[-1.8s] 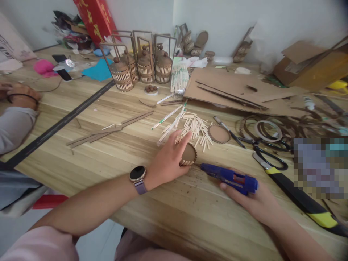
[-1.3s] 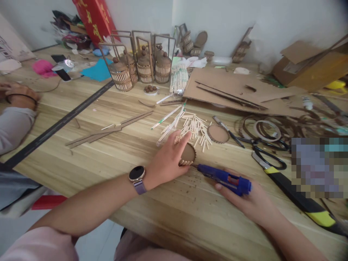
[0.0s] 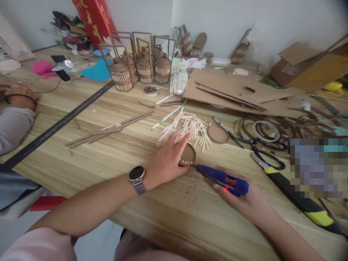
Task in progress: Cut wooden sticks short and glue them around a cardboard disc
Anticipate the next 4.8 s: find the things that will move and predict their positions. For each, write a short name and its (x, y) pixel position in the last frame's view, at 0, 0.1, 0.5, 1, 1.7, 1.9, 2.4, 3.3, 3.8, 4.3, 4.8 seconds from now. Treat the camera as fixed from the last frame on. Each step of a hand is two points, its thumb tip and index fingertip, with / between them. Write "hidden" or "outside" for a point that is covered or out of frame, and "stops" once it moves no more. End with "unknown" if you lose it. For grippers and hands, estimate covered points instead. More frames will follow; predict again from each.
blue hot glue gun: (225, 180) (225, 180) (233, 170) (251, 152) stops
short wooden stick: hidden hidden hidden hidden (203, 153) (206, 165) (203, 167) (193, 164) (193, 164) (192, 164) hidden
left hand: (185, 163)/(192, 132) (185, 163)/(192, 132) (186, 165)/(192, 133) (186, 166)/(193, 133) (187, 164)/(192, 133) (186, 165)/(192, 133) (187, 166)/(192, 133) (188, 164)/(193, 133) (188, 165)/(195, 134) (186, 167)/(195, 134) (189, 170)/(195, 134)
right hand: (214, 182)/(216, 187) (214, 182)/(217, 188) (219, 174)/(218, 170) (255, 156)/(247, 157) (211, 162)/(201, 155) (212, 165)/(203, 162) (206, 167)/(204, 168) (196, 164)/(192, 165) (196, 164)/(192, 165) (201, 164)/(194, 155) (244, 158)/(256, 170)

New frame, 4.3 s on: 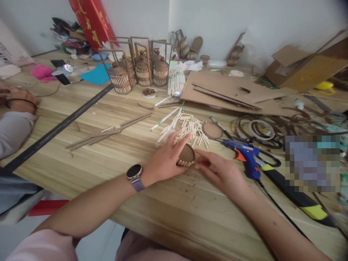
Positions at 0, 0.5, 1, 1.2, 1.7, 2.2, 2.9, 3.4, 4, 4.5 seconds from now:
blue hot glue gun: (245, 151) (245, 150) (244, 146) (249, 155) (226, 170) (223, 173) (223, 172) (233, 163) (242, 145) (242, 146)
right hand: (199, 163)/(193, 154) (241, 157)/(253, 168) (242, 157)/(245, 158) (231, 164)/(234, 165) (216, 179)/(213, 178) (214, 178)/(211, 178) (214, 178)/(212, 179) (218, 167)/(220, 168) (236, 153)/(249, 142) (209, 160)/(207, 159)

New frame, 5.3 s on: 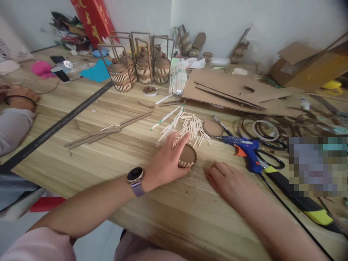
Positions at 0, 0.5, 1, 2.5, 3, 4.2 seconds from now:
blue hot glue gun: (246, 147) (246, 147) (246, 147) (246, 146) (249, 142) (221, 173)
cardboard disc rimmed with short sticks: (187, 156) (190, 162) (190, 162) (187, 160) (188, 159) (183, 151)
short wooden stick: (203, 164) (201, 173) (196, 173) hidden hidden hidden
left hand: (187, 167)/(191, 133) (192, 176)/(197, 139) (194, 176)/(198, 139) (188, 175)/(195, 134) (188, 171)/(194, 135) (182, 162)/(186, 128)
right hand: (209, 174)/(210, 178) (203, 173)/(198, 173) (200, 172)/(195, 171) (241, 152)/(246, 152) (250, 154)/(256, 161) (212, 177)/(210, 177)

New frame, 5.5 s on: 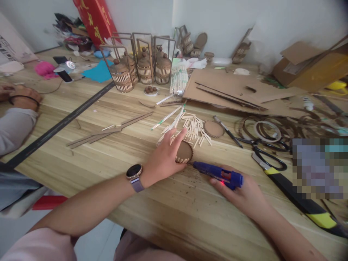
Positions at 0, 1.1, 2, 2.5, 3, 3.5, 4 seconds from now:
blue hot glue gun: (220, 174) hidden (241, 148) stops
left hand: (183, 162)/(187, 128) (185, 166)/(190, 130) (184, 165)/(190, 130) (186, 167)/(191, 132) (186, 166)/(191, 131) (187, 166)/(191, 131) (186, 166)/(194, 132)

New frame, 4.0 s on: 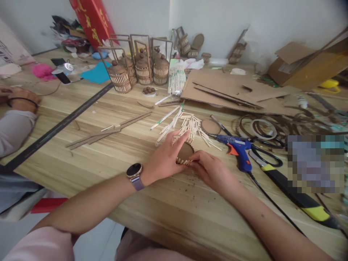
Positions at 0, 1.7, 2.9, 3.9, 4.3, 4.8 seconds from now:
blue hot glue gun: (237, 146) hidden (223, 175) (222, 175) (222, 175) (245, 162)

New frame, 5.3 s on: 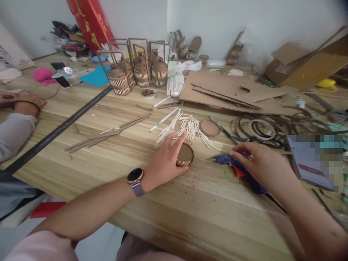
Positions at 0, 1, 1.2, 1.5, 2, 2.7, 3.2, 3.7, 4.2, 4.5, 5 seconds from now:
blue hot glue gun: (237, 164) (238, 162) (238, 162) (238, 162) (238, 162) (238, 162) (237, 162) (239, 165) (242, 168) (225, 173) (220, 174)
short wooden stick: (215, 148) (193, 162) (191, 164) (189, 163) (189, 163) hidden hidden hidden hidden hidden hidden
right hand: (230, 151)/(232, 154) (197, 162)/(195, 166) (193, 164)/(192, 168) (191, 164)/(193, 167) (191, 163)/(193, 167) (228, 157)/(227, 159) (239, 169)/(241, 171) unknown

